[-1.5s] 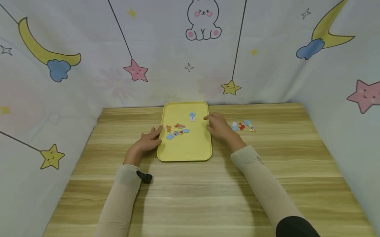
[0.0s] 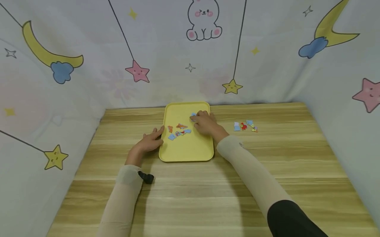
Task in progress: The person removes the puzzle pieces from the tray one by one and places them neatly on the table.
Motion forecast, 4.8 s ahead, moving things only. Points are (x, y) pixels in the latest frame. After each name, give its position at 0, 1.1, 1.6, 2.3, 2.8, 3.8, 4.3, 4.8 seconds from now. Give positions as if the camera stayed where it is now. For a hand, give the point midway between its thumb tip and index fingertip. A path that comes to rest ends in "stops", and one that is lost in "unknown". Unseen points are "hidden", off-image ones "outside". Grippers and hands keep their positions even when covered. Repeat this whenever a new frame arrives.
blue and white puzzle piece: (194, 115) (196, 124) (196, 124) (198, 122) (201, 123) (209, 124) (213, 124) (218, 125)
right hand: (189, 120) (190, 123) (191, 124) (193, 121) (196, 122) (203, 123) (208, 123) (213, 123)

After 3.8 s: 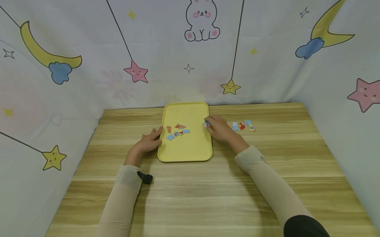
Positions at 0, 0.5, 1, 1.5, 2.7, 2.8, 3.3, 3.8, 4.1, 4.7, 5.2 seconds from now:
blue and white puzzle piece: (207, 124) (212, 124) (217, 125) (222, 125) (228, 125) stops
right hand: (202, 123) (206, 123) (211, 123) (216, 124) (222, 124) (222, 124) (223, 124) (223, 124) (222, 124) (219, 122) (210, 123)

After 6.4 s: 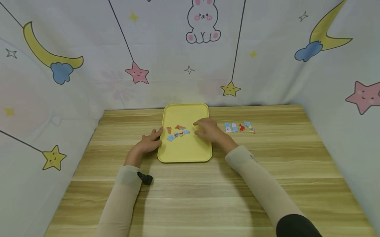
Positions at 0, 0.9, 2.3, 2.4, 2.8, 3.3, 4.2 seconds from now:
long multicolored cartoon puzzle piece: (182, 134) (182, 134) (182, 135) (183, 134) (187, 133) (193, 131) (211, 132)
right hand: (191, 128) (178, 133) (179, 136) (180, 135) (183, 133) (188, 133) (205, 134)

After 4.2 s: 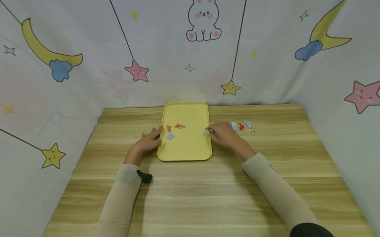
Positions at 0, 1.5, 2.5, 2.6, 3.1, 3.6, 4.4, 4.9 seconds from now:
long multicolored cartoon puzzle piece: (211, 130) (225, 134) (228, 137) stops
right hand: (205, 132) (221, 135) (226, 138) (225, 138) (221, 137) (213, 134) (198, 128) (187, 124)

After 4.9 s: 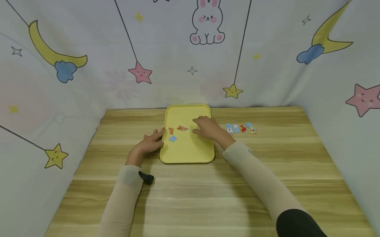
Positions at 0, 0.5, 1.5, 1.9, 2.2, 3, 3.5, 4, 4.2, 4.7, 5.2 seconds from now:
right hand: (190, 126) (182, 127) (177, 131) (181, 136) (178, 134) (183, 137) (184, 136) (185, 132) (186, 132) (190, 134) (194, 131)

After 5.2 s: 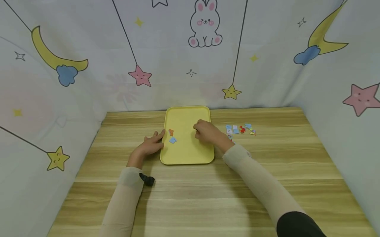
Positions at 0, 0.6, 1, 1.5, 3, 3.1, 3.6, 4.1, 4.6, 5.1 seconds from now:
right hand: (194, 132) (200, 132) (206, 133) (214, 134) (230, 137) (230, 138) (225, 138) (210, 136) (191, 136) (177, 137)

